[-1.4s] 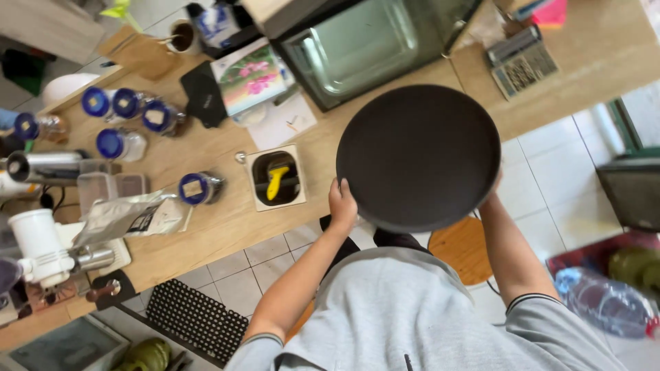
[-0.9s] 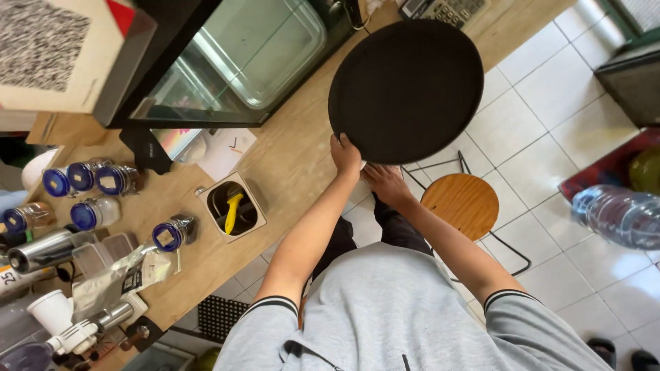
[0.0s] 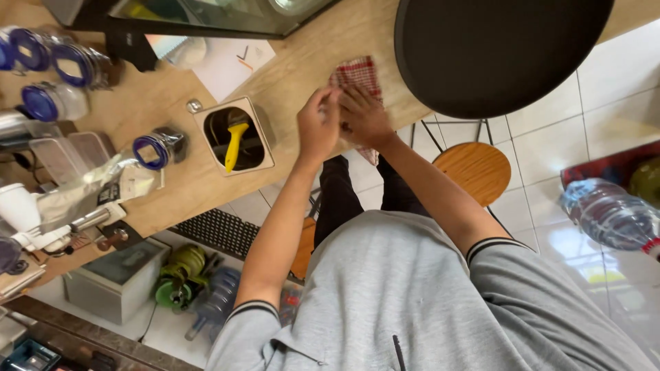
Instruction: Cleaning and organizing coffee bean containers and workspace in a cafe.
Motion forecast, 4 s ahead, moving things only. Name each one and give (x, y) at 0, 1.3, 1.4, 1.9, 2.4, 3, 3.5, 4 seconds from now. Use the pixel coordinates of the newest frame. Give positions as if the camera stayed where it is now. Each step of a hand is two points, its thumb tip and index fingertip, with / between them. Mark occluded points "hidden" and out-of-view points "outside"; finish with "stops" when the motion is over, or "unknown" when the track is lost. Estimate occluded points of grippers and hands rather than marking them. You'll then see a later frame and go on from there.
red and white checked cloth: (357, 85) (313, 127) (297, 144) (306, 150) (328, 127) (369, 97) (364, 81) (345, 45)
square steel knock box with yellow brush: (234, 137) (225, 131) (222, 132) stops
left hand: (338, 100)/(341, 94) (232, 155)/(243, 164) (230, 154)/(241, 163) (251, 165)/(258, 167) (266, 187)/(255, 165) (267, 190)/(258, 167) (264, 195)/(257, 166) (270, 196)/(265, 169)
right hand: (343, 111)/(339, 88) (311, 137)/(316, 104) (311, 144)/(305, 125) (315, 153)/(309, 128) (343, 130)/(340, 111) (358, 114)/(364, 84) (370, 88)/(380, 63) (347, 57)/(357, 24)

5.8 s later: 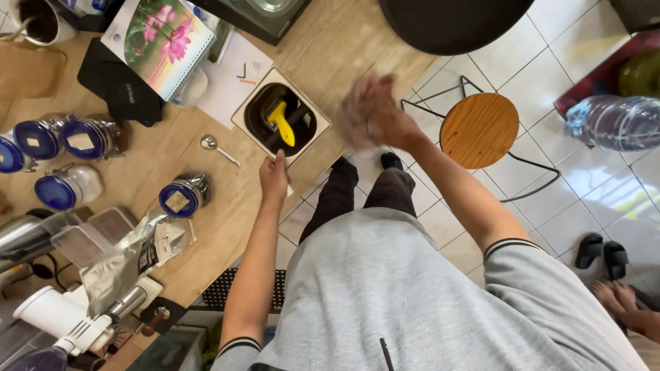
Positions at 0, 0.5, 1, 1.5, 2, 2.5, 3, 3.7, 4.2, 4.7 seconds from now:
red and white checked cloth: (364, 109) (361, 157) (327, 139) (299, 133) (271, 232) (213, 260) (252, 222) (316, 157) (376, 116) (384, 94)
square steel knock box with yellow brush: (280, 117) (324, 90) stops
small crumpled white tissue: (289, 191) hidden hidden hidden (265, 234) (229, 281) hidden hidden hidden hidden
left hand: (281, 150)/(283, 163) (336, 123)/(335, 121) (320, 207)/(302, 190) (314, 211)/(299, 196) (268, 237)/(264, 226) (227, 280)/(226, 273) (234, 274)/(251, 277) (271, 228)/(257, 215) (273, 211)/(264, 224) (275, 211)/(280, 213)
right hand: (368, 92)/(372, 78) (356, 156)/(343, 144) (337, 154)/(313, 143) (305, 146)/(288, 124) (277, 227)/(250, 224) (228, 263)/(203, 266) (272, 232)/(244, 225) (320, 165)/(304, 153) (369, 126)/(349, 107) (373, 105)/(356, 86)

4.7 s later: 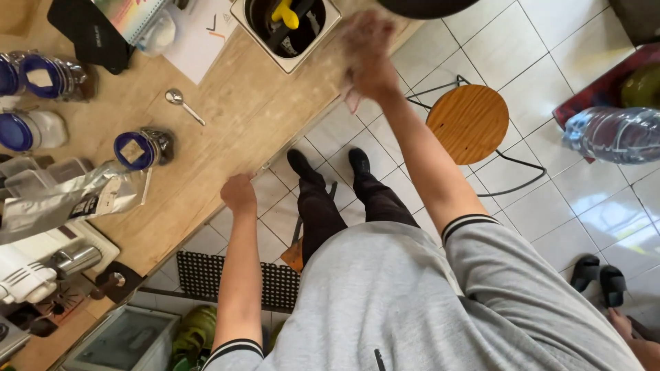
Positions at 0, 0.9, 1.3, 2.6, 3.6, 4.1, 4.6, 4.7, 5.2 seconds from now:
red and white checked cloth: (364, 49) (294, 109) (327, 85) (220, 179) (35, 224) outside outside outside outside
silver coffee bean pouch: (72, 201) (72, 201) (72, 201) (106, 188) outside outside outside outside outside
left hand: (246, 174)/(252, 178) (250, 168)/(248, 175) (247, 176)/(236, 180) (112, 201)/(88, 194) (15, 284)/(8, 272) outside outside outside outside
right hand: (352, 63)/(334, 37) (291, 130)/(279, 103) (312, 98)/(306, 71) (226, 189)/(206, 177) (75, 246)/(30, 228) outside outside outside outside

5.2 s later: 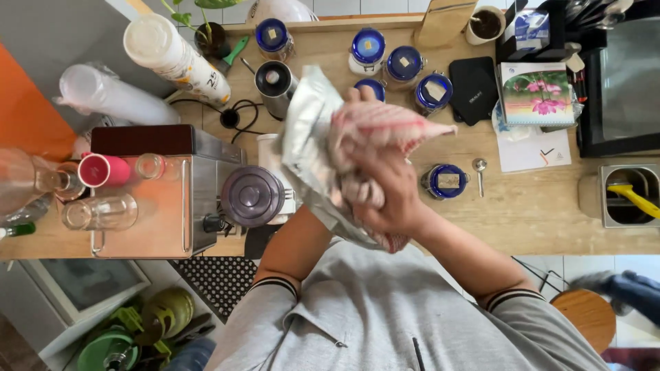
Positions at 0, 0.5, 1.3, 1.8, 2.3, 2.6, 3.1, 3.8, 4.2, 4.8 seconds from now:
red and white checked cloth: (379, 142) (382, 214) (448, 162) (445, 143) (425, 167) (393, 172) (393, 165) (386, 164) (399, 127) (504, 89)
silver coffee bean pouch: (322, 165) (411, 163) (409, 125) (404, 152) (390, 157) (344, 158) (321, 157) (311, 135) (332, 124) (379, 131)
left hand: (315, 116)/(329, 119) (360, 127)/(376, 127) (400, 162)/(397, 147) (405, 165)/(397, 144) (393, 176)/(386, 164) (366, 169)/(359, 152) (350, 196)/(345, 185) (320, 164)/(315, 148) (341, 163)/(354, 150) (362, 156)/(370, 153)
right hand: (358, 215)/(349, 157) (413, 182)/(387, 179) (426, 182)/(438, 151) (451, 149)/(449, 120) (412, 183)/(417, 155) (370, 212)/(383, 163) (354, 213)/(365, 166) (354, 203)/(361, 163) (355, 183)/(361, 141) (440, 123)/(447, 91)

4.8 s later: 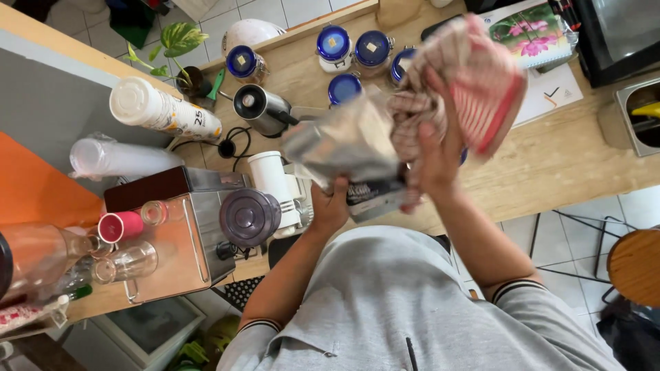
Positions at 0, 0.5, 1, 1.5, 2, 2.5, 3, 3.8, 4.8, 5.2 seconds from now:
red and white checked cloth: (459, 91) (371, 199) (388, 194) (448, 151) (391, 185) (393, 189) (405, 189) (400, 165) (413, 209) (392, 162)
silver coffee bean pouch: (353, 153) (329, 215) (348, 186) (407, 105) (387, 113) stops
glass jar with blue labelled lid: (445, 156) (445, 156) (445, 156) (434, 148) (383, 194) (383, 194) (387, 190) (383, 182) (392, 175) (376, 172)
left hand: (343, 179)/(352, 172) (320, 191)/(336, 196) (342, 162)/(356, 170) (380, 93)/(376, 110) (394, 200)/(383, 162) (390, 206)/(382, 168) (391, 210)/(383, 165) (394, 201)/(379, 162) (406, 196)/(381, 152) (397, 185)/(375, 163)
right hand: (404, 138)/(404, 103) (370, 203)/(357, 174) (388, 210)/(377, 185) (433, 167)/(448, 137) (393, 192)/(394, 166) (401, 197)/(396, 177) (413, 187)/(412, 164) (396, 166)/(399, 147) (419, 172)/(405, 181) (384, 180)/(394, 156)

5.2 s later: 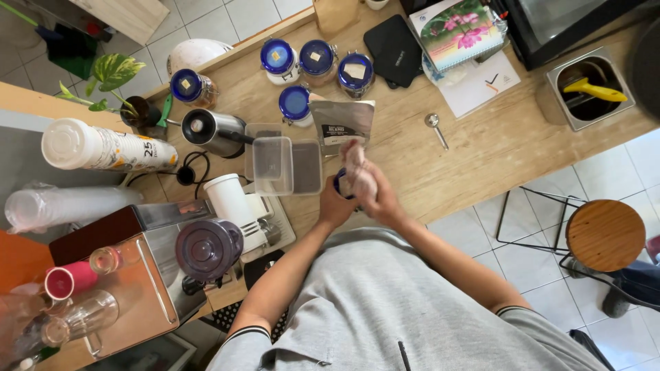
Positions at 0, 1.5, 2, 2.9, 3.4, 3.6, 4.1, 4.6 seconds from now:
red and white checked cloth: (358, 173) (375, 161) (393, 165) (473, 153) (467, 194) (473, 201) (441, 137) (419, 199)
glass jar with blue labelled lid: (345, 184) (351, 171) (370, 166) (406, 151) stops
small metal spoon: (436, 128) (436, 128) (436, 128) (433, 128) (445, 154) (432, 159) hidden hidden
small crumpled white tissue: hidden hidden hidden (368, 171) (382, 198) (382, 198) (382, 198) hidden
left hand: (367, 195)/(344, 175) (371, 180)/(346, 167) (390, 181)/(367, 164) (381, 164)/(364, 165) (454, 159)/(450, 159) (433, 155)/(439, 164) (429, 176)/(435, 178) (389, 192)/(392, 193)
right hand: (352, 193)/(359, 167) (367, 199)/(374, 178) (398, 197)/(391, 178) (436, 142)/(436, 147) (459, 178)/(449, 171) (456, 189)/(450, 185) (449, 159)/(440, 138) (403, 182)/(399, 172)

